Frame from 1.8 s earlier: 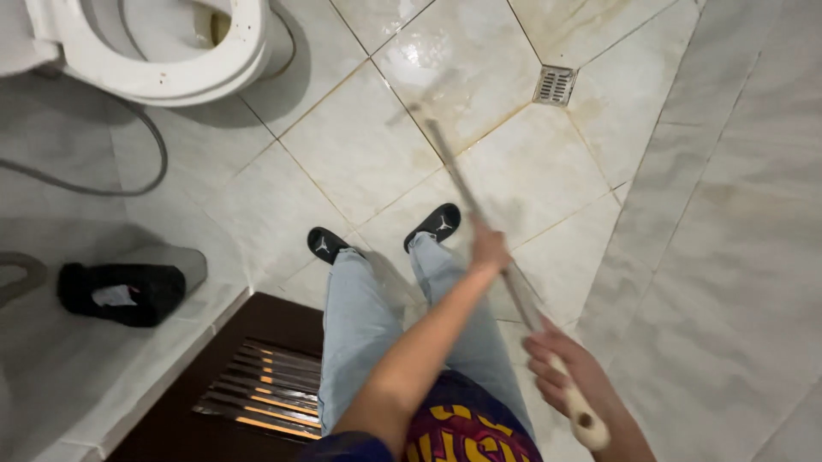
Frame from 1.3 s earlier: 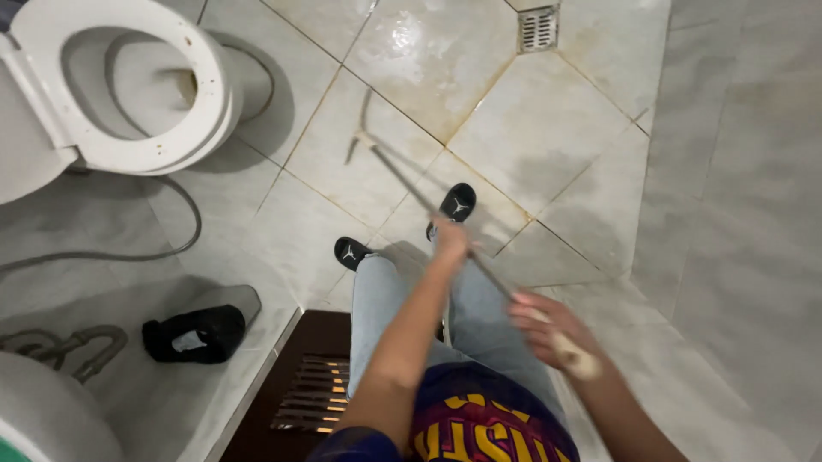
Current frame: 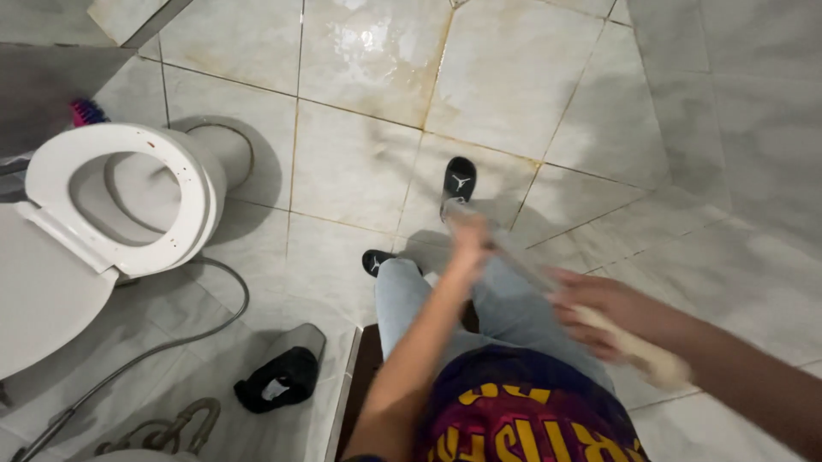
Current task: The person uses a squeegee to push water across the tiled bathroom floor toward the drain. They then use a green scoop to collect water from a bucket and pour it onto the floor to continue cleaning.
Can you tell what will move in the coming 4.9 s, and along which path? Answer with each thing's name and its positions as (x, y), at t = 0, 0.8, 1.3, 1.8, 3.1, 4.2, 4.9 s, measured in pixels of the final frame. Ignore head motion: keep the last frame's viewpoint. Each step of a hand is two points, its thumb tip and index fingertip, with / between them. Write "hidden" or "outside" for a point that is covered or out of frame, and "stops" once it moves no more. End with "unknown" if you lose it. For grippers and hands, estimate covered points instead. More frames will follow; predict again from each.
long-handled floor squeegee: (501, 250) (552, 218) (370, 191) (408, 173) (261, 163) (331, 162) (339, 107)
left hand: (479, 227)/(473, 220) (538, 194)/(494, 194) (377, 191)/(375, 185) (419, 172)/(420, 159) (260, 150)/(273, 125) (343, 147)/(349, 141) (344, 98)/(339, 103)
right hand: (564, 304)/(541, 285) (644, 275)/(626, 260) (411, 231)/(404, 220) (428, 231)/(434, 213) outside (311, 161)/(331, 145) (328, 104)/(336, 106)

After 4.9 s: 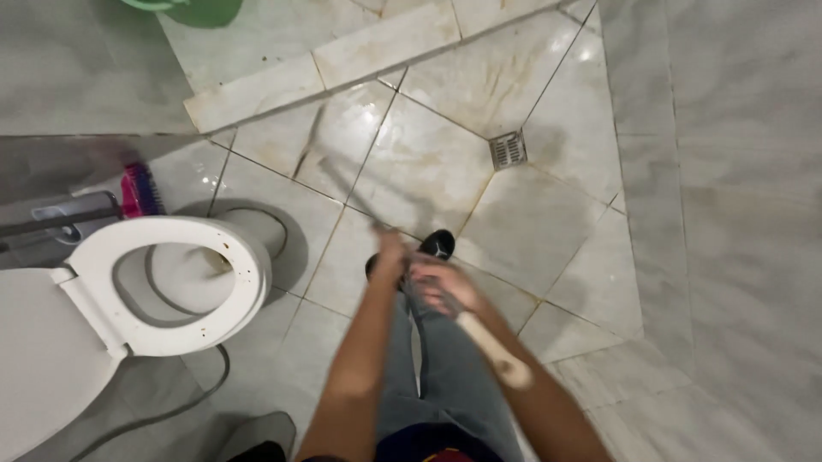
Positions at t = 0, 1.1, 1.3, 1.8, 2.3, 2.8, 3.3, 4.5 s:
long-handled floor squeegee: (405, 250) (339, 246) (320, 262) (366, 254) (244, 184) (306, 191) (386, 187) (512, 161)
left hand: (399, 230)/(389, 228) (340, 244)/(334, 241) (319, 234)/(305, 227) (373, 235)/(356, 230) (281, 203)/(266, 189) (324, 185)/(324, 172) (398, 194)/(386, 175) (491, 154)/(470, 125)
right hand: (421, 275)/(420, 269) (322, 245)/(329, 249) (301, 262)/(301, 258) (360, 250)/(363, 258) (282, 241)/(280, 225) (326, 221)/(326, 219) (378, 257)/(382, 275) (568, 199)/(563, 195)

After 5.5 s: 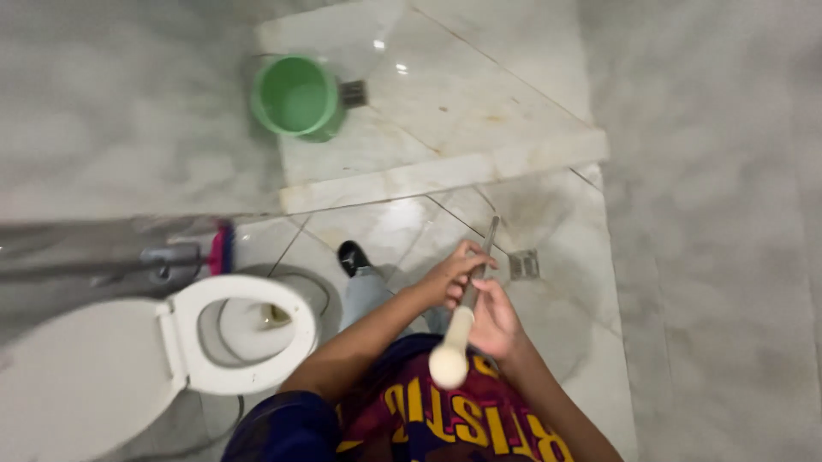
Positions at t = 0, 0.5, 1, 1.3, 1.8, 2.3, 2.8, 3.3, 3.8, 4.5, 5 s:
long-handled floor squeegee: (473, 285) (285, 250) (129, 290) (65, 285) (65, 266) (68, 262) (72, 256) (57, 286) stops
left hand: (475, 283)/(494, 262) (282, 243)/(287, 239) (131, 282)/(122, 278) (89, 275)/(81, 274) (59, 251)/(46, 257) (38, 265)/(19, 254) (43, 270)/(4, 254) (75, 326)/(75, 316) (284, 412)/(283, 394) outside outside
right hand: (474, 276)/(463, 275) (242, 234)/(229, 265) (190, 236)/(187, 252) (188, 233)/(184, 246) (197, 238)/(192, 250) (207, 246)/(202, 258) (216, 255)/(211, 266) (238, 286)/(231, 296) (266, 390)/(258, 399) outside outside

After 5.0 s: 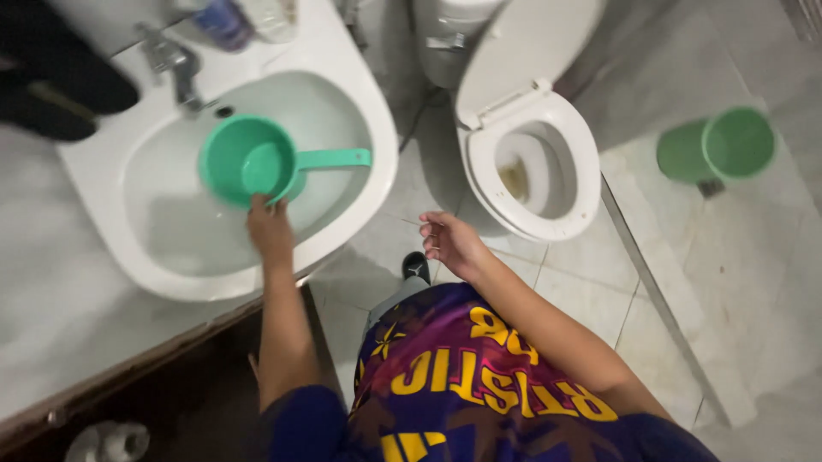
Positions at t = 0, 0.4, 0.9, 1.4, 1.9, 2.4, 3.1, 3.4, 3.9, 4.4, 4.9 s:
green plastic water scoop: (254, 162) (407, 184) (692, 266) (764, 233) outside outside (734, 140) (732, 134) (803, 185) (782, 249) (774, 293)
left hand: (284, 200)/(273, 200) (388, 245)/(387, 231) (629, 287)/(642, 280) (717, 243)/(728, 237) outside outside (691, 167)/(683, 152) (692, 162)/(684, 150) (792, 187)/(756, 201) (768, 250)/(757, 250) (758, 291)/(754, 293)
right hand: (431, 214)/(422, 217) (500, 215)/(478, 222) (673, 313)/(650, 318) (742, 275)/(716, 284) outside/(805, 255) (804, 206)/(776, 215) (704, 166)/(708, 164) (710, 155)/(703, 161) (793, 207)/(774, 206) outside (764, 312)/(773, 305)

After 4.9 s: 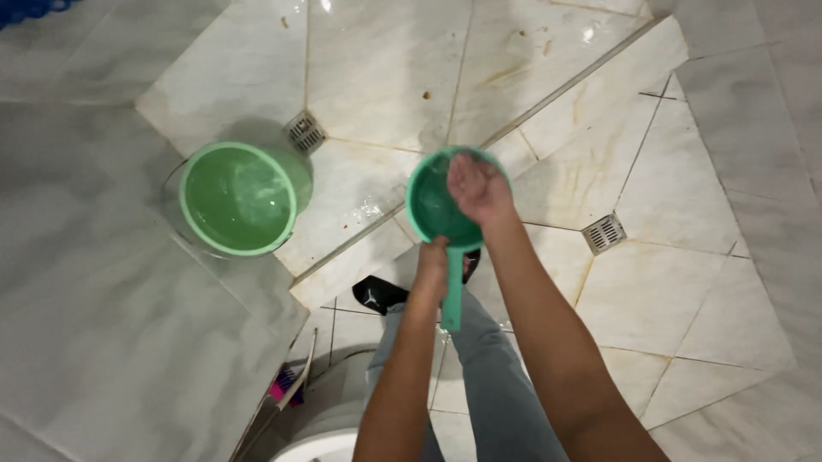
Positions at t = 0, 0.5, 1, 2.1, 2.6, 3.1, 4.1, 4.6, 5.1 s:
green plastic water scoop: (450, 205) (472, 177) (479, 187) (436, 203) (428, 197) (386, 185) (433, 188) (414, 178) (471, 181)
left hand: (448, 237)/(452, 241) (462, 213)/(471, 216) (465, 220)/(468, 222) (429, 239)/(435, 243) (409, 235)/(412, 247) (382, 216)/(378, 204) (428, 224)/(404, 188) (392, 225)/(388, 223) (445, 219)/(429, 178)
right hand: (482, 162)/(469, 156) (501, 127)/(483, 124) (492, 146)/(476, 152) (436, 165)/(428, 172) (381, 193)/(373, 211) (422, 168)/(413, 164) (463, 166)/(454, 169) (350, 217)/(343, 217) (485, 174)/(477, 179)

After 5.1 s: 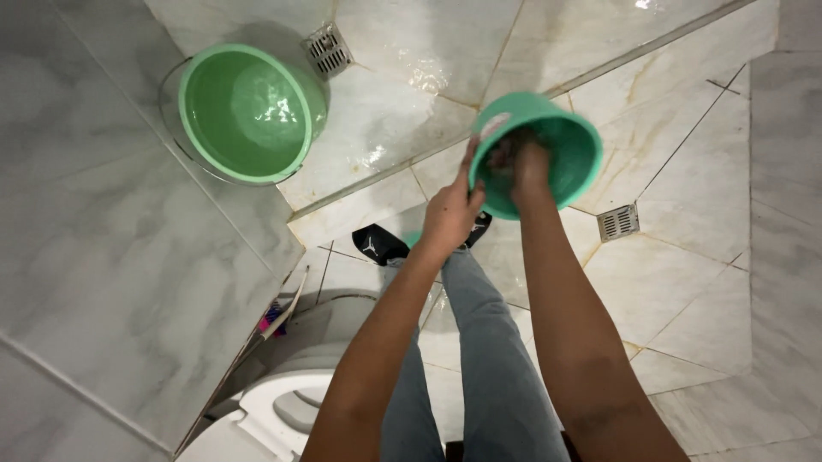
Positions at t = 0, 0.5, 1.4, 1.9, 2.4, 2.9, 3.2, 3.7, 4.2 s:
green plastic water scoop: (533, 155) (397, 142) (259, 134) (265, 152) stops
left hand: (478, 187)/(470, 137) (374, 186)/(361, 172) (297, 162)/(277, 163) (339, 157)/(340, 140) (367, 119)/(347, 107) (360, 100)/(356, 90) (353, 102)/(350, 91) (375, 138)/(378, 135) (376, 238)/(373, 231)
right hand: (521, 141)/(510, 144) (343, 204)/(325, 171) (355, 115)/(352, 114) (357, 83)/(354, 81) (348, 70)/(349, 67) (333, 56)/(331, 44) (344, 53)/(345, 46) (370, 118)/(368, 110) (378, 218)/(373, 215)

